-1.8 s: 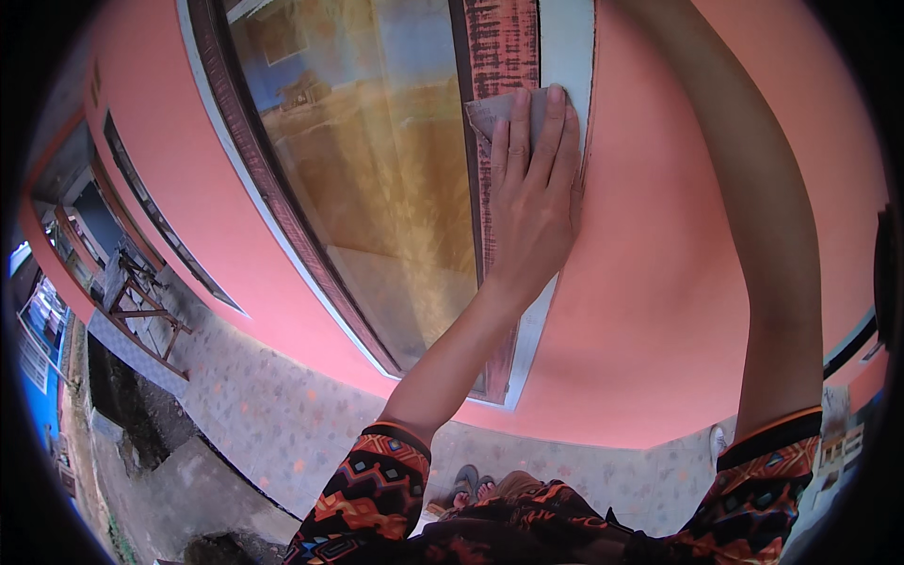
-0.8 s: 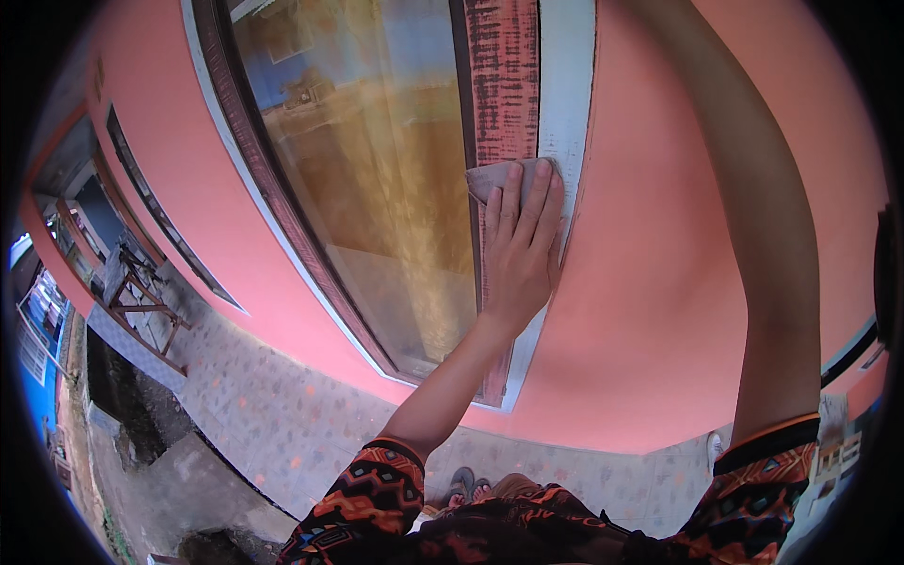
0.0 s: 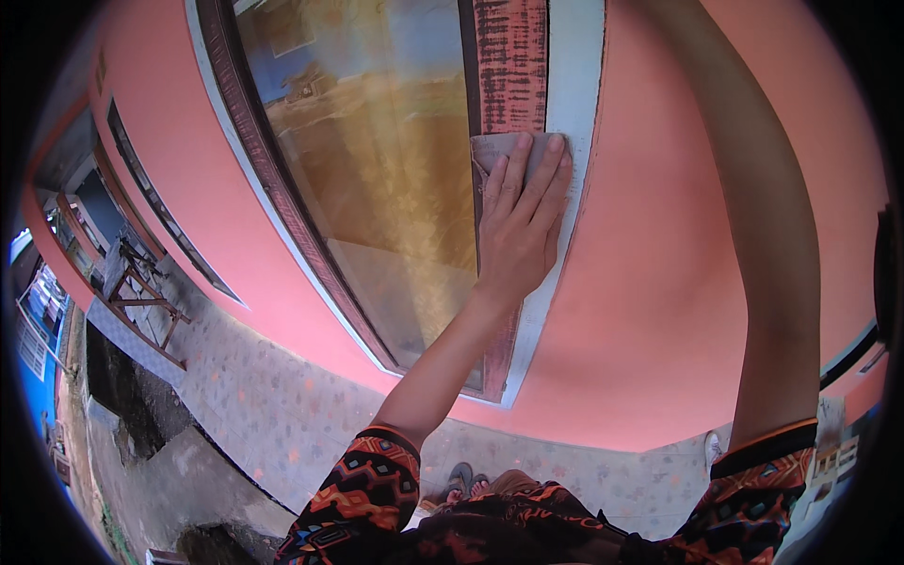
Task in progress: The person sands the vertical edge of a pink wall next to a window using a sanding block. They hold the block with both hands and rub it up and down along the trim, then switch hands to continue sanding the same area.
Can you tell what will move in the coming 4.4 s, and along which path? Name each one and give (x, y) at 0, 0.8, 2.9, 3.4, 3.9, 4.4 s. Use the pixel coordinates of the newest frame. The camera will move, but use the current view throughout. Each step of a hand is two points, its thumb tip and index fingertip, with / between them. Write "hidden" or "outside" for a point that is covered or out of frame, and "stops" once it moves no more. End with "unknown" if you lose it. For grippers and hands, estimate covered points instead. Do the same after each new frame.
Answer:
gray sandpaper pad: (520, 162) (540, 135) (527, 165) (514, 200) (511, 217) (516, 219)
left hand: (561, 199)/(565, 151) (580, 176)/(595, 126) (575, 201)/(575, 151) (554, 226)/(564, 187) (543, 247)/(555, 209) (545, 247)/(559, 210)

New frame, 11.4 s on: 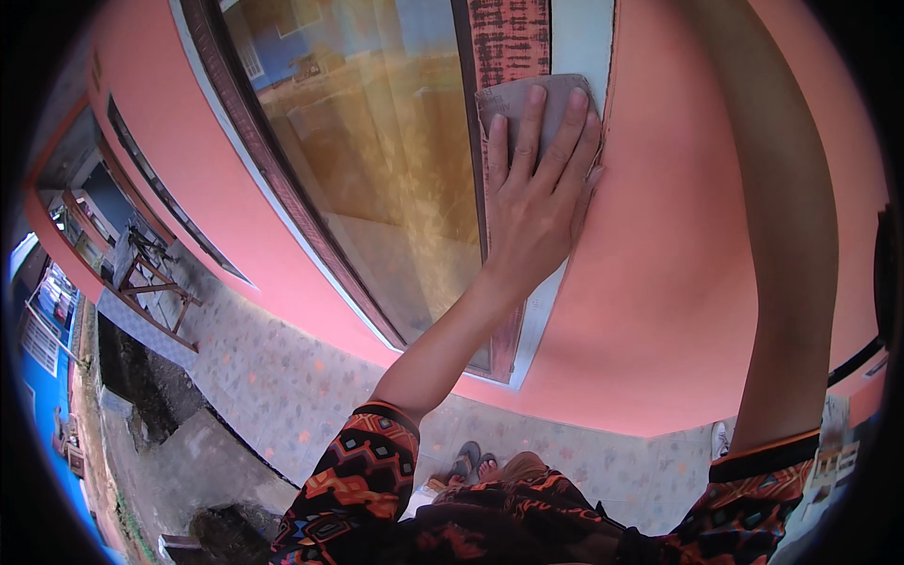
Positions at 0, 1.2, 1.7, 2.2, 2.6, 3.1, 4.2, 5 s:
gray sandpaper pad: (538, 121) (524, 131) (534, 123) (539, 126) (549, 124) (544, 137) (567, 130) (559, 158)
left hand: (588, 179)/(587, 126) (578, 182)/(575, 129) (584, 177)/(583, 127) (586, 185)/(590, 135) (596, 180)/(597, 127) (586, 191)/(594, 143) (577, 187)/(617, 147) (583, 198)/(610, 160)

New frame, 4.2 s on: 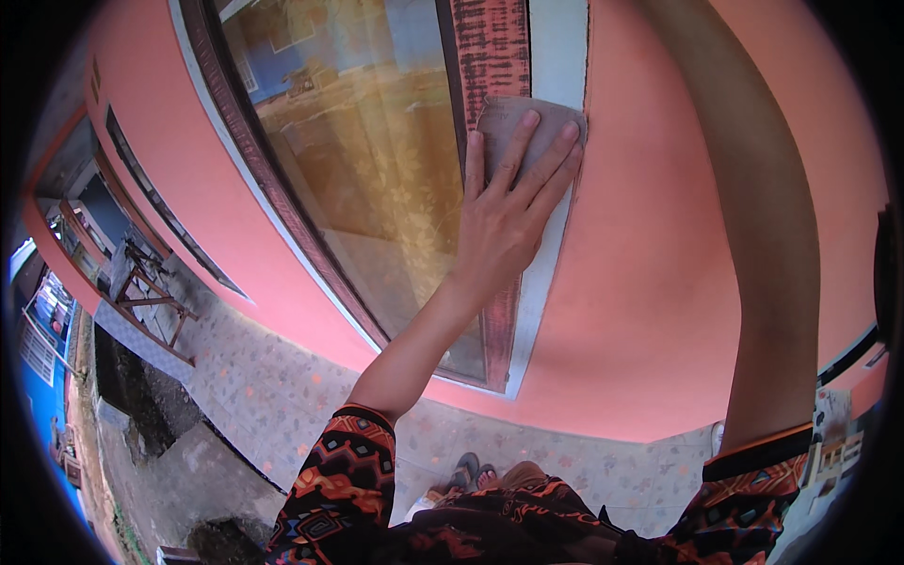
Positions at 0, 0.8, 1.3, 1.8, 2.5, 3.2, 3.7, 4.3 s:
gray sandpaper pad: (528, 141) (522, 167) (513, 158) (528, 123) (489, 130) (520, 107) (509, 136) (531, 103)
left hand: (540, 194)/(575, 153) (547, 204)/(570, 167) (544, 199)/(562, 158) (561, 178)/(575, 131) (540, 165)/(551, 120) (555, 161)/(570, 116) (547, 178)/(562, 135) (569, 154)/(586, 110)

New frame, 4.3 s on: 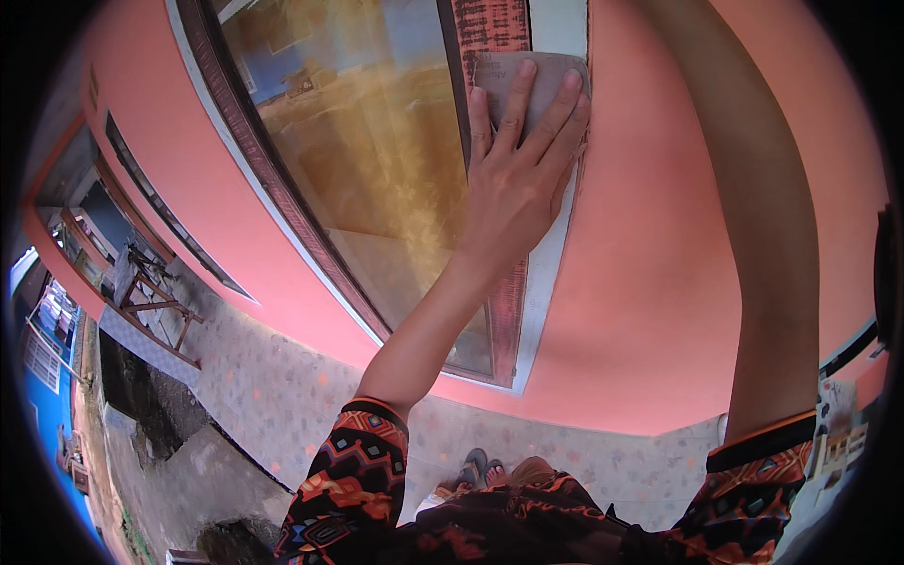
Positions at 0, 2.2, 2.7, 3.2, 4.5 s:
gray sandpaper pad: (528, 100) (528, 104) (529, 102) (519, 108) (520, 76)
left hand: (568, 149)/(583, 105) (573, 160)/(583, 112) (571, 154)/(581, 108) (560, 158)/(569, 113) (565, 127)/(573, 82)

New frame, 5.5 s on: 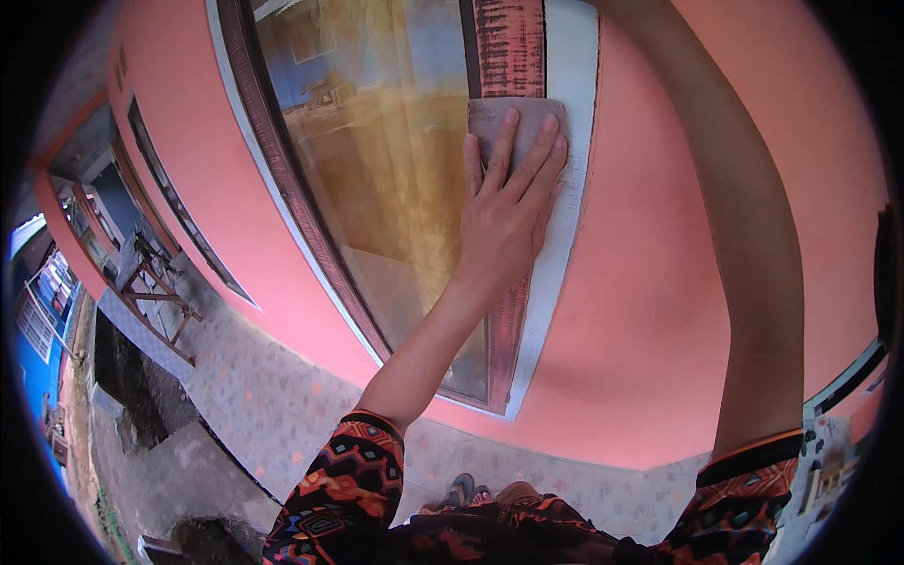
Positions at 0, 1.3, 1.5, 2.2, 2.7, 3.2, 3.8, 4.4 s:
gray sandpaper pad: (516, 138) (533, 128) (536, 126) (510, 167) (518, 175) (534, 148) (544, 132) (516, 163)

